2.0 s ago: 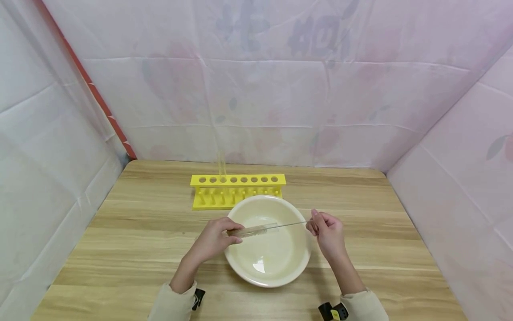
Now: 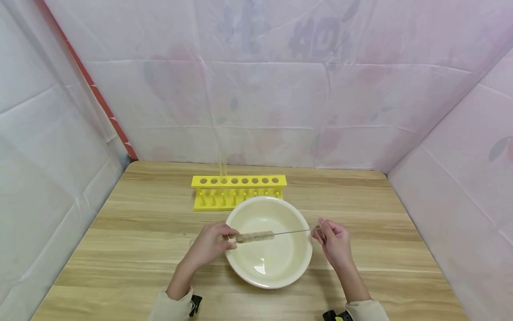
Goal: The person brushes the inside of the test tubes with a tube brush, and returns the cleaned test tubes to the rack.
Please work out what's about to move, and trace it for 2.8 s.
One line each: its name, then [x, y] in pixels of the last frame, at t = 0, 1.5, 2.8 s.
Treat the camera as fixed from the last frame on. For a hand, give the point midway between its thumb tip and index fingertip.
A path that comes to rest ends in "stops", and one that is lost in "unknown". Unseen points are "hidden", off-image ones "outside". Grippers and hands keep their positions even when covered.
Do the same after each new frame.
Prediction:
wire test tube brush: [277, 234] [298, 234] [290, 235]
clear glass test tube: [243, 238] [194, 211] [197, 158]
left hand: [244, 244] [201, 219] [205, 160]
right hand: [335, 232] [350, 234] [335, 232]

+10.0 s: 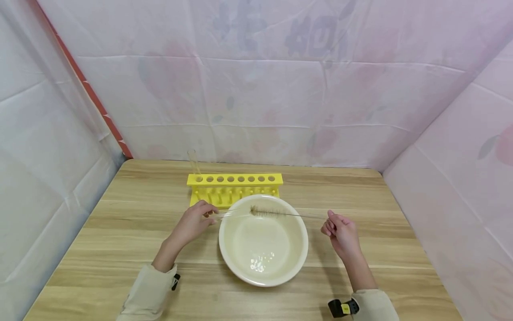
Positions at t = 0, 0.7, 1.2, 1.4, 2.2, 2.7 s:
wire test tube brush: [290, 215] [290, 216] [290, 216] [290, 217] [286, 218] [281, 210]
clear glass test tube: [224, 215] [224, 218] [224, 218] [224, 218] [232, 218] [238, 211]
left hand: [223, 220] [224, 222] [225, 222] [225, 222] [233, 222] [238, 216]
right hand: [343, 223] [341, 223] [342, 223] [342, 223] [338, 219] [334, 212]

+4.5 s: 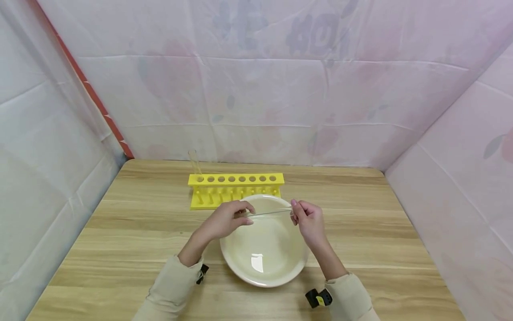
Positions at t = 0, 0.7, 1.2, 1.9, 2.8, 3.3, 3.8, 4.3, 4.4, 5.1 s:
wire test tube brush: [253, 215] [253, 213] [253, 214] [256, 216] [256, 216] [257, 216] [257, 216] [262, 216] stops
left hand: [261, 221] [259, 220] [260, 220] [261, 221] [260, 222] [261, 222] [260, 222] [257, 223] [255, 223] [252, 226]
right hand: [304, 213] [306, 213] [304, 219] [309, 218] [309, 216] [311, 217] [311, 217] [316, 217] stops

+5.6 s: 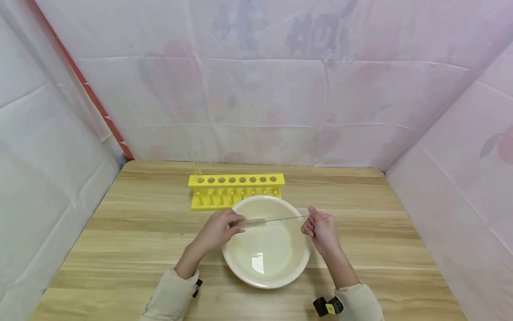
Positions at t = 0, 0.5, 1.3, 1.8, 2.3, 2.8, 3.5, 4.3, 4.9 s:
wire test tube brush: [269, 220] [270, 220] [272, 219] [273, 218] [277, 216] [282, 217] [284, 219] stops
left hand: [253, 228] [249, 229] [248, 229] [246, 227] [244, 226] [242, 226] [238, 231] [236, 230] [233, 232]
right hand: [324, 219] [326, 219] [329, 218] [329, 217] [334, 216] [338, 216] [343, 218] [339, 221] [343, 220]

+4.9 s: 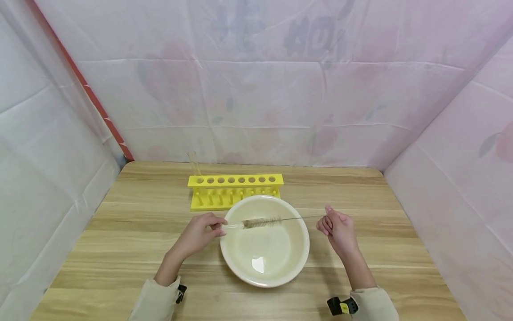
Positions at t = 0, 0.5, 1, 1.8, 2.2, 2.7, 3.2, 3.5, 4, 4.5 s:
wire test tube brush: [285, 219] [287, 222] [290, 221] [295, 226] [300, 216] [294, 214] [295, 216] [293, 216] [288, 220] [287, 212]
clear glass test tube: [247, 224] [236, 226] [232, 226] [227, 229] [220, 225] [224, 222] [224, 223] [226, 223] [232, 225] [236, 218]
left hand: [233, 231] [232, 231] [228, 231] [224, 234] [221, 230] [224, 229] [223, 229] [225, 231] [229, 231] [233, 226]
right hand: [341, 219] [342, 221] [346, 220] [351, 223] [356, 219] [349, 219] [352, 219] [348, 220] [341, 220] [342, 215]

